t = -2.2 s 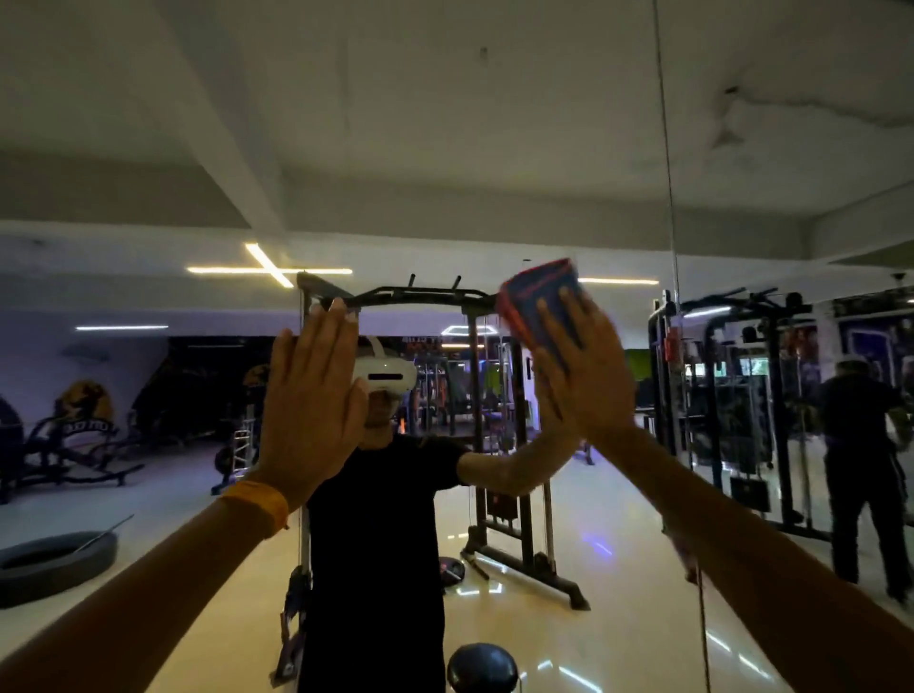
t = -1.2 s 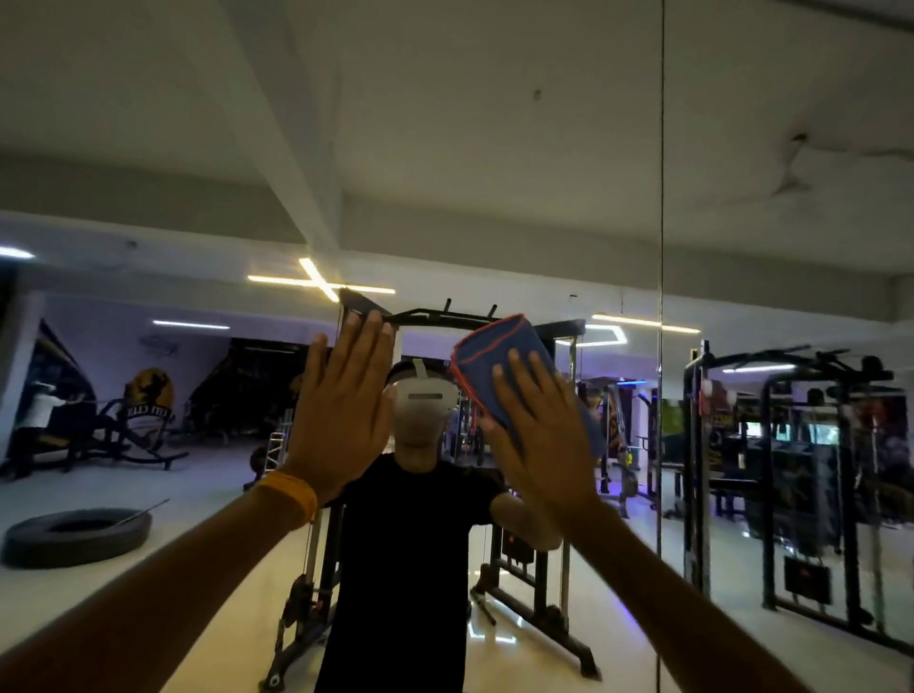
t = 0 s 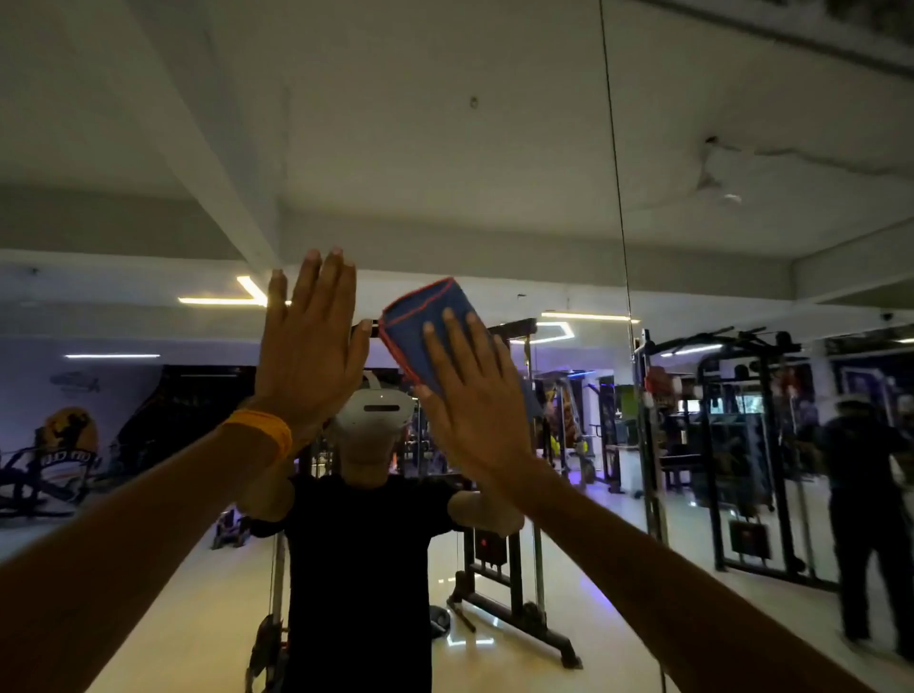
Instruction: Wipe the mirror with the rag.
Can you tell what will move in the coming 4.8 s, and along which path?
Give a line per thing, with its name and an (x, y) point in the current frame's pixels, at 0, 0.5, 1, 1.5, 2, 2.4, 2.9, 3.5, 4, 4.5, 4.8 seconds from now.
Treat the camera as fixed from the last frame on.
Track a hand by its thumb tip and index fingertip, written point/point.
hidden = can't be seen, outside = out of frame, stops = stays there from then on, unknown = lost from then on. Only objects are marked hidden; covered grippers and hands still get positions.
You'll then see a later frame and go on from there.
blue rag with red trim: (433, 329) (449, 293) (475, 286) (569, 352) (524, 382) (522, 357) (564, 330) (483, 378) (553, 338) (608, 245) (541, 285)
left hand: (365, 316)/(341, 262) (353, 322)/(341, 265) (355, 324)/(339, 267) (342, 434)/(324, 369) (345, 436)/(323, 368) (347, 438)/(327, 369) (350, 440)/(329, 369) (399, 408)/(374, 344) (443, 385)/(411, 327) (475, 329)/(437, 275) (483, 318)/(449, 266)
right hand: (423, 379)/(438, 321) (445, 331)/(469, 283) (476, 321)/(499, 277) (568, 390)/(585, 348) (508, 411)/(534, 370) (503, 376)/(534, 341) (543, 350)/(563, 306) (479, 431)/(476, 375) (563, 377)/(553, 329) (601, 269)/(608, 228) (550, 329)/(536, 282)

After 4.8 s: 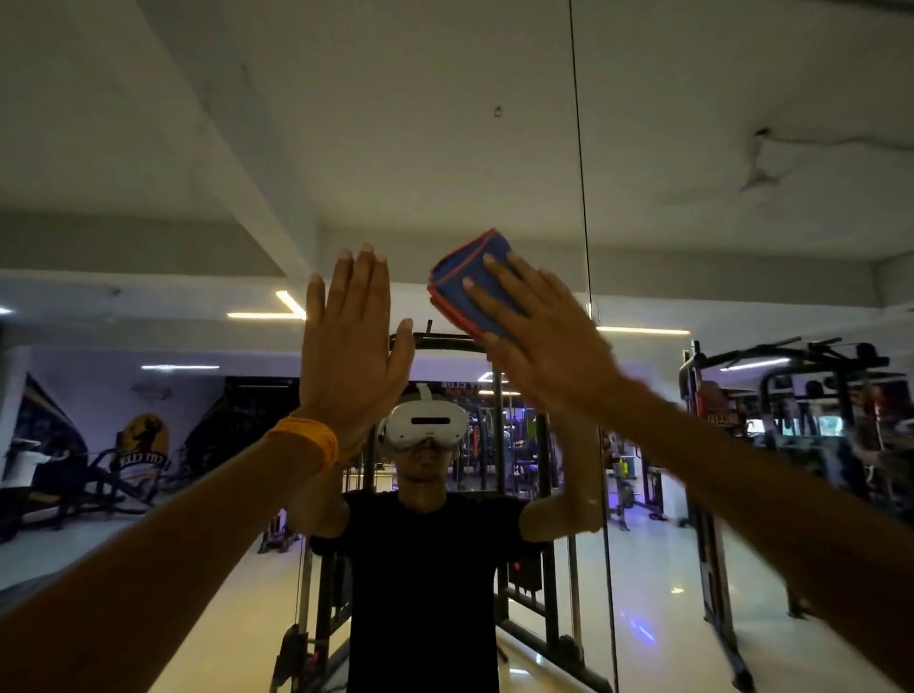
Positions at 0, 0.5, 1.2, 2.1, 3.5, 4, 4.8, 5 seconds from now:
blue rag with red trim: (477, 280) (520, 336) (620, 436) (576, 464) (546, 194) (580, 116) (442, 285) (558, 331)
left hand: (407, 318)/(375, 260) (412, 337)/(381, 278) (476, 473)/(448, 401) (482, 471)/(449, 400) (377, 258)/(344, 203) (306, 209)/(276, 156) (299, 342)/(280, 283) (356, 402)/(333, 334)
right hand: (488, 330)/(474, 276) (538, 384)/(521, 331) (604, 484)/(616, 429) (581, 522)/(577, 459) (552, 227)/(552, 186) (550, 124)/(577, 95) (456, 332)/(458, 284) (533, 374)/(551, 322)

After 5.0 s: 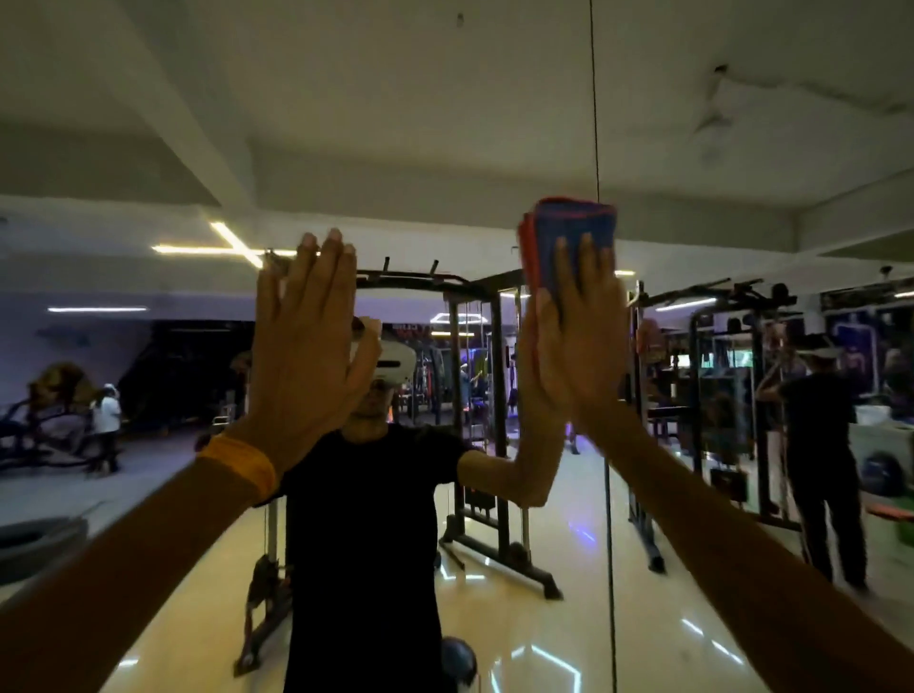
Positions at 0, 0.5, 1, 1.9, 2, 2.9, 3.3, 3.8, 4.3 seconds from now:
blue rag with red trim: (573, 249) (543, 382) (592, 409) (751, 360) (770, 355) (654, 299) (699, 312) (703, 330) (731, 346)
left hand: (374, 319)/(343, 249) (445, 379)/(413, 315) (526, 423)/(502, 361) (556, 418)/(538, 355) (560, 415)/(538, 352) (553, 342)/(526, 272) (580, 351)/(576, 281) (612, 354)/(586, 292) (661, 365)/(631, 309)
right hand: (548, 291)/(563, 241) (537, 433)/(539, 382) (604, 467)/(600, 416) (732, 399)/(750, 358) (744, 391)/(766, 355) (656, 342)/(662, 297) (694, 357)/(703, 312) (704, 382)/(702, 334) (745, 400)/(741, 350)

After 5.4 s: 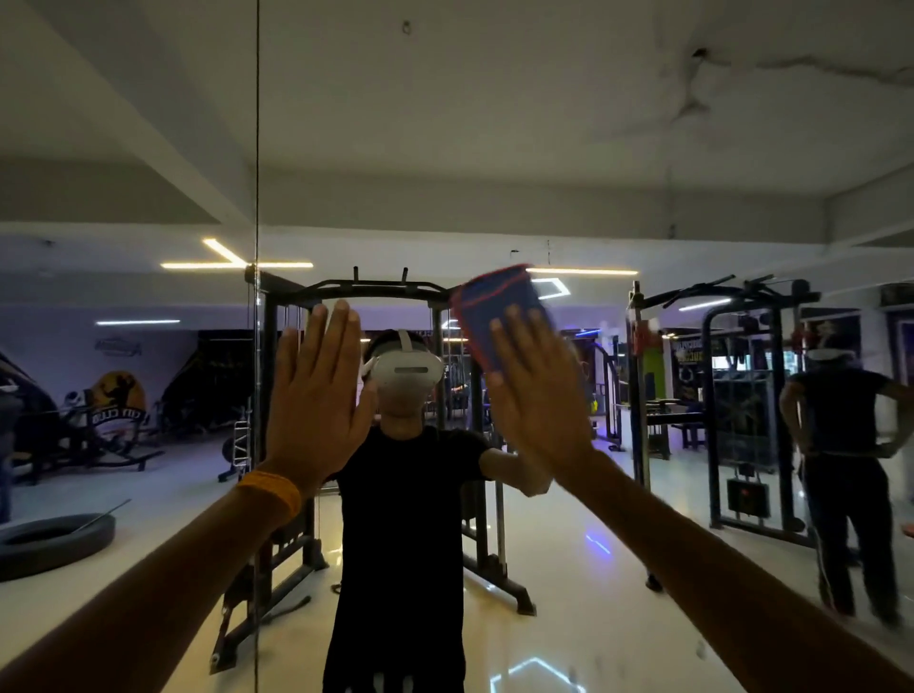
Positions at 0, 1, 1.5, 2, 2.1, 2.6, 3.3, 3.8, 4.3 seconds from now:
blue rag with red trim: (500, 313) (428, 211) (449, 73) (483, 40) (446, 63) (302, 223) (434, 328) (517, 351) (528, 324)
left hand: (371, 376)/(347, 315) (324, 279)/(302, 223) (294, 189)/(257, 124) (292, 194)/(256, 125) (282, 196)/(251, 129) (207, 316)/(178, 255) (212, 434)/(179, 369) (303, 419)/(277, 354) (414, 346)/(391, 285)
right hand: (500, 363)/(506, 315) (447, 261)/(436, 216) (442, 109)/(453, 68) (456, 54)/(485, 21) (412, 89)/(437, 44) (296, 274)/(305, 225) (427, 376)/(446, 330) (493, 392)/(518, 351) (530, 374)/(532, 326)

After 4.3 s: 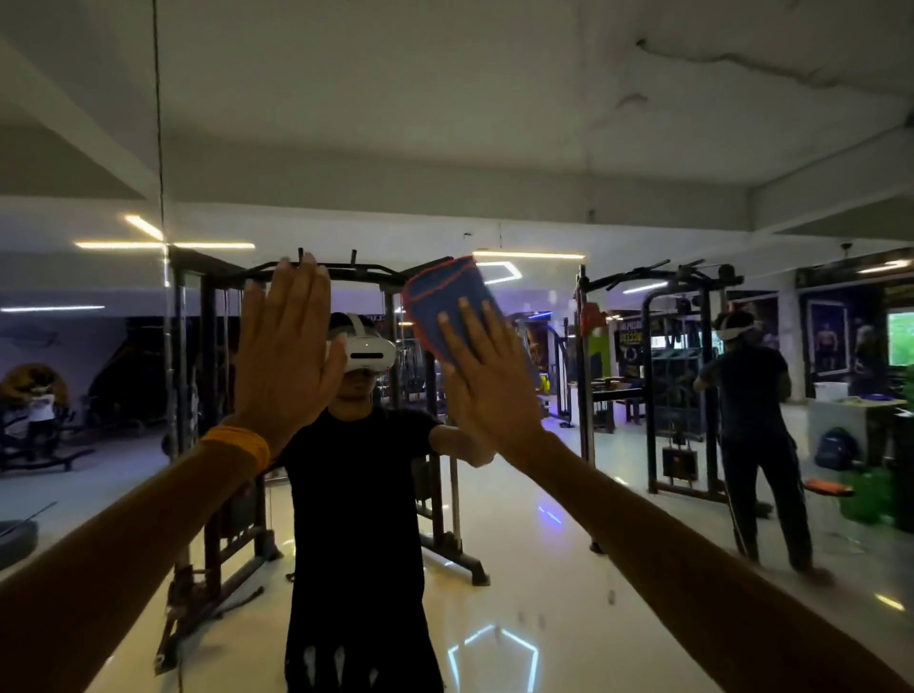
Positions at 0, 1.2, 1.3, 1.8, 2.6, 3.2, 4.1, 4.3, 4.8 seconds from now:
blue rag with red trim: (451, 306) (560, 340) (558, 346) (604, 262) (588, 178) (520, 185) (491, 252) (525, 286) (632, 311)
left hand: (337, 329)/(312, 267) (445, 331)/(410, 273) (445, 331)/(411, 273) (444, 328)/(410, 270) (432, 276)/(402, 216) (409, 254)/(373, 188) (389, 265)/(354, 204) (426, 330)/(396, 270) (438, 357)/(406, 298)
right hand: (453, 354)/(456, 308) (559, 387)/(568, 344) (552, 394)/(560, 350) (592, 282)/(605, 237) (577, 187)/(596, 154) (508, 204)/(520, 163) (479, 286)/(488, 237) (527, 315)/(530, 271) (614, 330)/(635, 290)

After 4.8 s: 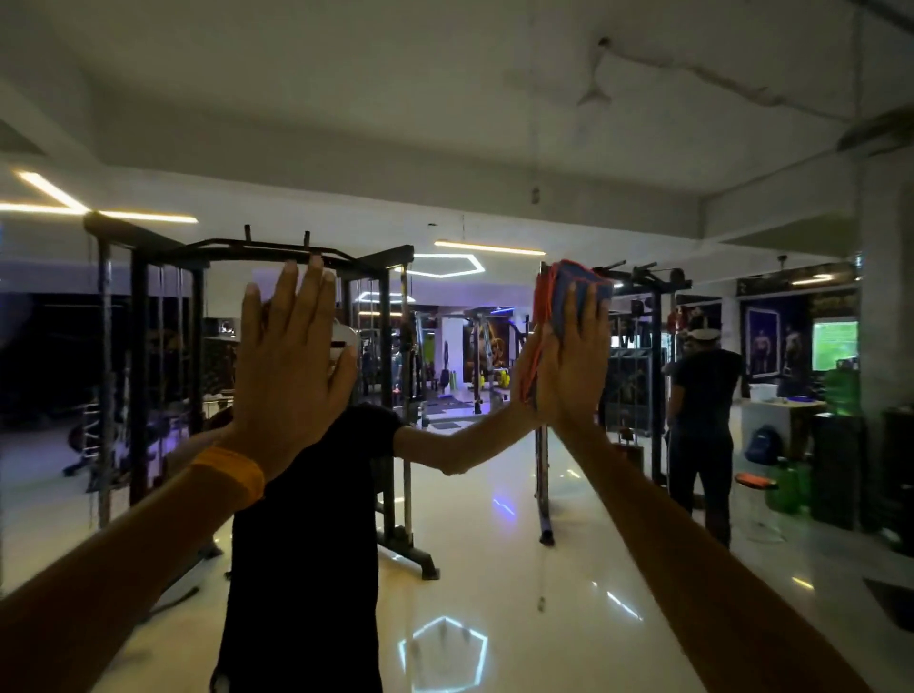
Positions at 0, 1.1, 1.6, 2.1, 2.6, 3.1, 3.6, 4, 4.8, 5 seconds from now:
blue rag with red trim: (574, 300) (525, 277) (534, 183) (499, 249) (526, 617) outside outside (348, 586) (415, 425) (416, 375)
left hand: (355, 341)/(321, 272) (369, 333)/(328, 264) (345, 280)/(306, 209) (347, 274)/(307, 205) (387, 608)/(373, 549) outside outside (374, 663)/(315, 582) (442, 466)/(408, 413) (451, 409)/(416, 362)
right hand: (555, 320)/(579, 277) (525, 306)/(522, 263) (520, 198)/(532, 165) (484, 285)/(495, 241) (536, 590)/(515, 573) outside outside (520, 558)/(524, 512) (508, 452)/(516, 402) (512, 442)/(514, 396)

